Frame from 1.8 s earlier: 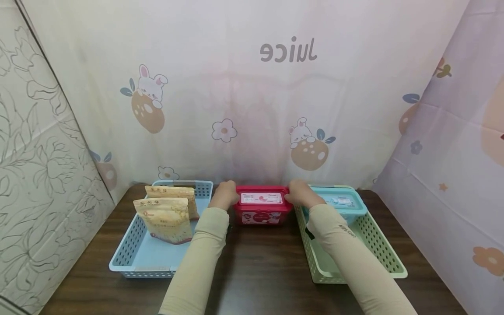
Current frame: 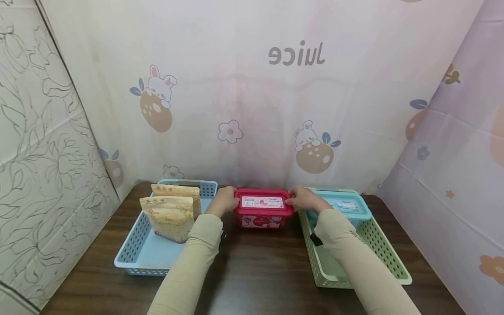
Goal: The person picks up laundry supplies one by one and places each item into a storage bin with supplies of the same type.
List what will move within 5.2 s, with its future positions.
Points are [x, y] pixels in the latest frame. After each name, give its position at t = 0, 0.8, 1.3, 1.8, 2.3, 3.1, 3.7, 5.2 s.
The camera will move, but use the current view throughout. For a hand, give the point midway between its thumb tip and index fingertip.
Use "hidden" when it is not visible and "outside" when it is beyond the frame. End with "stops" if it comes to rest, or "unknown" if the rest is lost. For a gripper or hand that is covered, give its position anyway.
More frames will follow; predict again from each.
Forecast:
red laundry pod box: [263, 208] [262, 217] [262, 224] [261, 230] [262, 234] stops
left hand: [246, 197] [243, 207] [241, 213] [241, 219] [240, 222] [241, 221] [242, 219] [243, 228]
right hand: [294, 201] [295, 208] [295, 214] [296, 221] [296, 225] [295, 225] [296, 226] [300, 224]

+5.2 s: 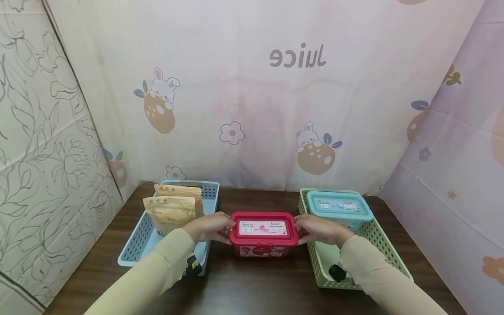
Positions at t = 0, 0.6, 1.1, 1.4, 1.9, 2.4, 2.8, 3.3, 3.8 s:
red laundry pod box: [263, 234] [264, 230] [266, 221] [268, 215] [269, 211] [271, 207] [279, 208] [295, 211] [315, 213]
left hand: [245, 228] [244, 219] [243, 208] [243, 202] [244, 197] [246, 190] [254, 192] [269, 193] [289, 196]
right hand: [301, 224] [301, 221] [305, 212] [307, 209] [309, 202] [315, 195] [323, 196] [339, 200] [359, 204]

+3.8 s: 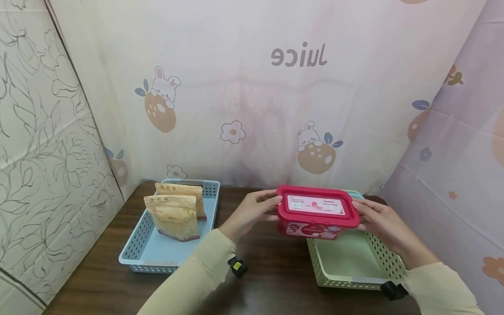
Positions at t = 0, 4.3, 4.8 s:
red laundry pod box: [316, 213] [353, 239] [353, 239]
left hand: [289, 195] [329, 227] [329, 226]

